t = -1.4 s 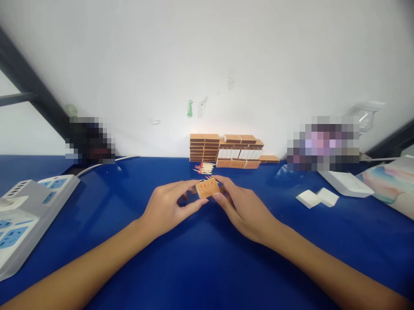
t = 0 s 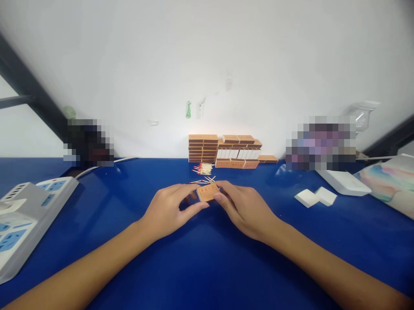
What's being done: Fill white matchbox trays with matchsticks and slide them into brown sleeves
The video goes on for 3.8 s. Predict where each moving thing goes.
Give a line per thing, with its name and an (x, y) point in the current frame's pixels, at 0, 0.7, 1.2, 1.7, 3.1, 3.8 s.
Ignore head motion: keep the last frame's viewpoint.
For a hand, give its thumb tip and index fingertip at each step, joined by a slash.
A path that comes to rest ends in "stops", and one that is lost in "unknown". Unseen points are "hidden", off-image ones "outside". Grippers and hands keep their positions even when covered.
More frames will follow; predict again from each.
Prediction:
brown matchbox sleeve: (208, 192) (208, 193) (208, 194) (207, 196) (208, 192) (210, 130)
right hand: (216, 193)/(212, 190) (215, 194)/(212, 192) (215, 194)/(212, 194) (215, 194)/(213, 198) (213, 201)/(207, 184) (211, 135)/(212, 128)

